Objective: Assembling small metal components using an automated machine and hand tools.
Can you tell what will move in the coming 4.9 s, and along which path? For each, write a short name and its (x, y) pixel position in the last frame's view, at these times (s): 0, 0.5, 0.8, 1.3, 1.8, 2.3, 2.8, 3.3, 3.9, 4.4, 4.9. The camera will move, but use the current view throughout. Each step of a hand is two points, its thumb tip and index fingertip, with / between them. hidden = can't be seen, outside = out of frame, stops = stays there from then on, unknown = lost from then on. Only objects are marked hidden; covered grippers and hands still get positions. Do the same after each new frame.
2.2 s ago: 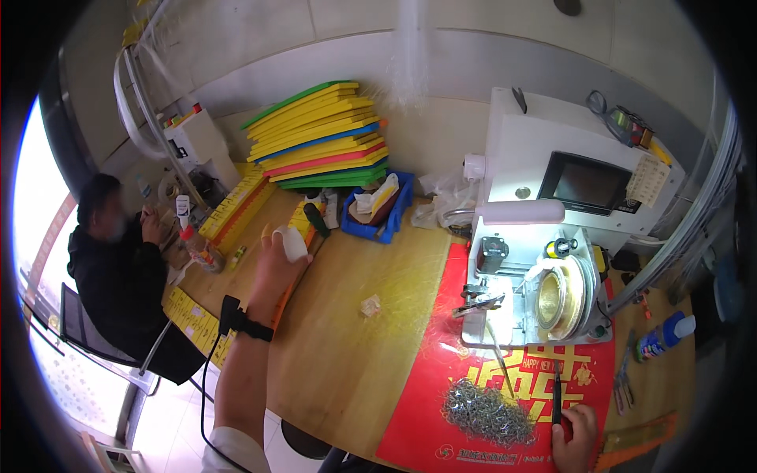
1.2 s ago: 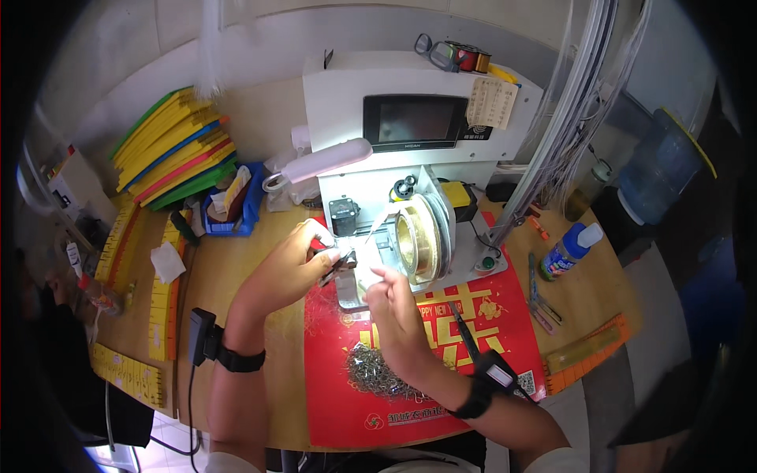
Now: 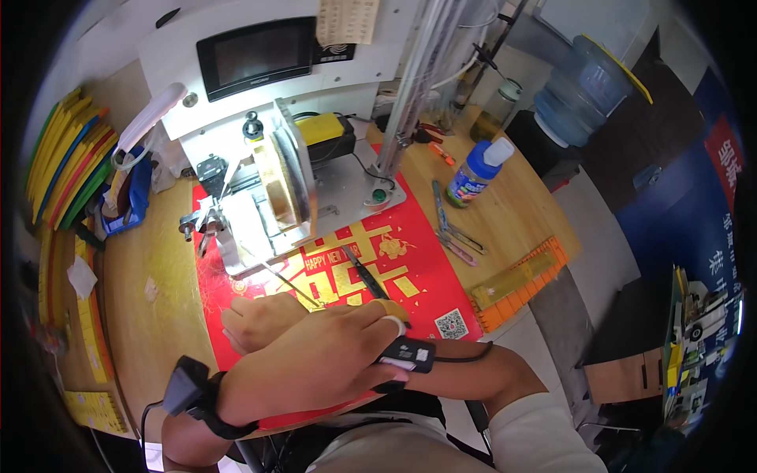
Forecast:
left hand: (396, 378)/(389, 338) (382, 381)/(383, 343) (353, 378)/(330, 326) (312, 319)/(307, 312) (335, 341)/(327, 352) (326, 321)/(327, 316) (310, 336)/(306, 323) (264, 281)/(277, 277) (192, 303)/(177, 255) (373, 385)/(368, 338) (379, 380)/(364, 341)
right hand: (223, 353)/(221, 332) (265, 392)/(262, 371) (255, 343)/(257, 322) (242, 415)/(231, 393) (229, 450)/(190, 416) (225, 429)/(187, 405) (221, 425)/(172, 390) (245, 447)/(210, 403) (245, 385)/(231, 367) (257, 400)/(253, 393) (254, 400)/(256, 394)

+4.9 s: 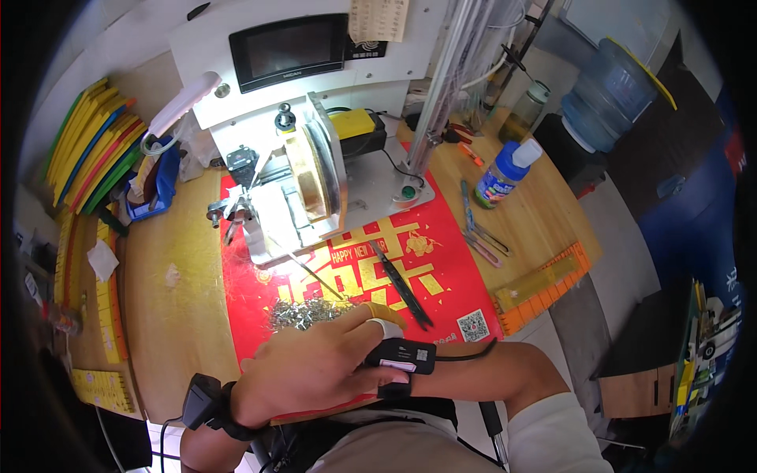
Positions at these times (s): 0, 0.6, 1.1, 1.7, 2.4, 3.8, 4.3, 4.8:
left hand: (398, 378)/(385, 337) (199, 212)/(198, 203) (210, 222)/(202, 209) (431, 406)/(449, 352) (419, 414)/(419, 408) (433, 439)/(427, 401) (420, 433)/(413, 407) (398, 430)/(410, 394)
right hand: (269, 391)/(271, 385) (262, 265)/(263, 260) (265, 220)/(263, 224) (264, 387)/(268, 378) unknown

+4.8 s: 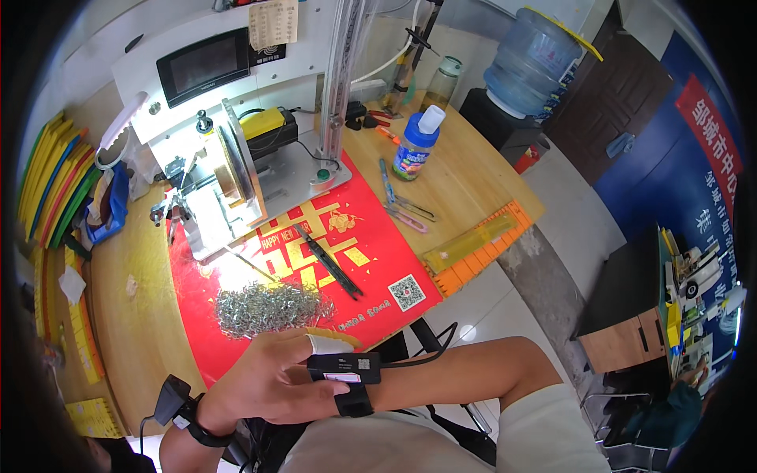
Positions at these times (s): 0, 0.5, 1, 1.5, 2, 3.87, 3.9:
left hand: (338, 396)/(341, 355) (357, 405)/(356, 358) (344, 389)/(344, 328) (330, 335)/(340, 301) (357, 416)/(359, 383) outside/(370, 451) outside/(370, 452)
right hand: (268, 416)/(247, 385) (273, 430)/(254, 415) (274, 452)/(267, 438) (225, 464)/(240, 451) (286, 456)/(287, 445) (376, 470)/(360, 463) (381, 472)/(366, 466)

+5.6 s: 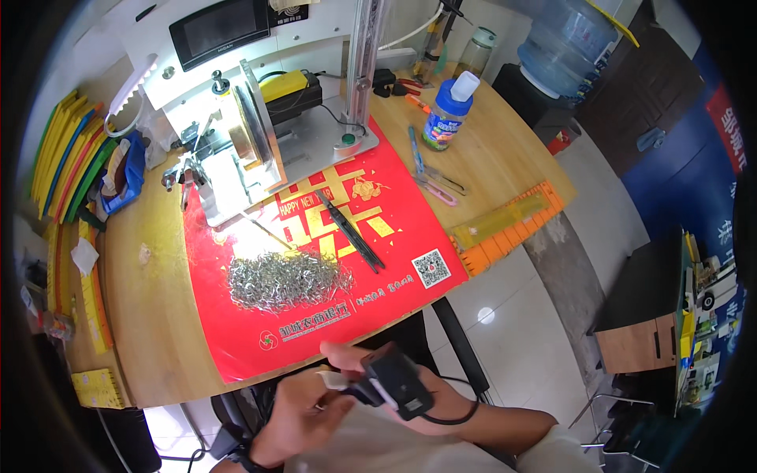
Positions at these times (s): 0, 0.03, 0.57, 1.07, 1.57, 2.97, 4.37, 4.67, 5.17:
left hand: (356, 402)/(349, 390) (355, 405)/(348, 392) (352, 419)/(338, 400) (321, 398)/(306, 368) (360, 408)/(340, 390) (393, 393)/(347, 372) (355, 371)/(366, 354) (225, 319)/(240, 298) (351, 373)/(342, 325)
right hand: (368, 380)/(336, 352) (371, 382)/(339, 354) (495, 393)/(464, 393) (342, 369)/(322, 335) (295, 327)/(250, 266) (163, 194)/(184, 97) (149, 299)/(166, 292) (184, 358)/(181, 342) (245, 353)/(241, 339)

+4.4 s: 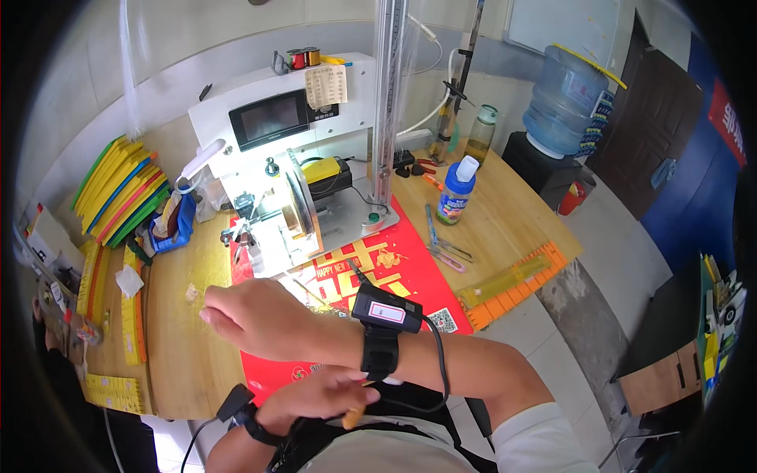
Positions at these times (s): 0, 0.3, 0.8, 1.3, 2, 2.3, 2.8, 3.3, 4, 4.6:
left hand: (374, 396)/(384, 385) (272, 347)/(286, 333) (370, 387)/(367, 349) (371, 380)/(372, 338) (313, 293)/(312, 284) (304, 270)/(307, 254) (296, 246)/(301, 241) (326, 240)/(334, 235) (272, 307)/(272, 294) outside/(494, 455)
right hand: (214, 320)/(229, 318) (235, 368)/(236, 357) (282, 379)/(279, 368) (286, 361)/(286, 356) (225, 397)/(205, 384) (224, 453)/(181, 435) outside/(236, 466) outside (262, 428)/(277, 420) (289, 238)/(305, 246)

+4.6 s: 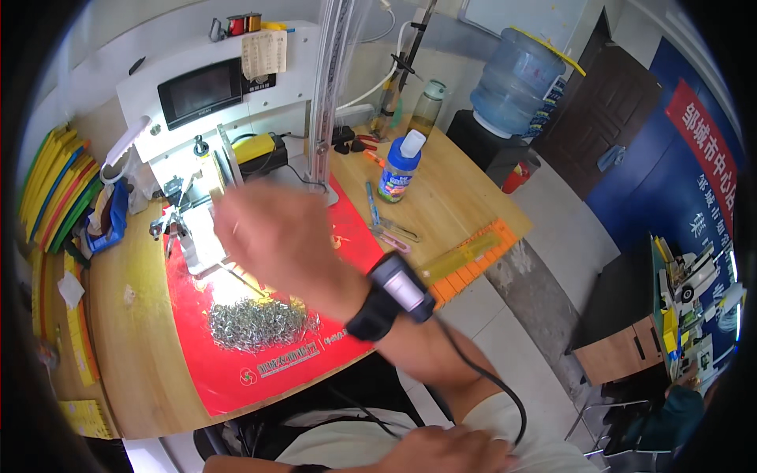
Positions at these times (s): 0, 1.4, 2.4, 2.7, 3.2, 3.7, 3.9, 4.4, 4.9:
glass bottle of tea: (426, 112) (426, 112) (426, 112) (450, 121) (395, 208) (403, 143) (420, 128) (445, 90) (494, 7)
pale green bottle lid: hidden (439, 91) (448, 153) stops
left hand: (474, 468)/(468, 447) (335, 328)/(377, 329) (130, 326)/(131, 315) (118, 343)/(116, 332) (126, 347)/(124, 333) (136, 350)/(125, 336) (135, 345)/(125, 330) stops
right hand: (212, 229)/(230, 238) (434, 97)/(461, 90) (422, 124)/(443, 114) (444, 127)/(463, 115) (392, 270)/(402, 166) (413, 298)/(427, 150) (440, 282)/(456, 149) (475, 300)/(528, 57) unknown

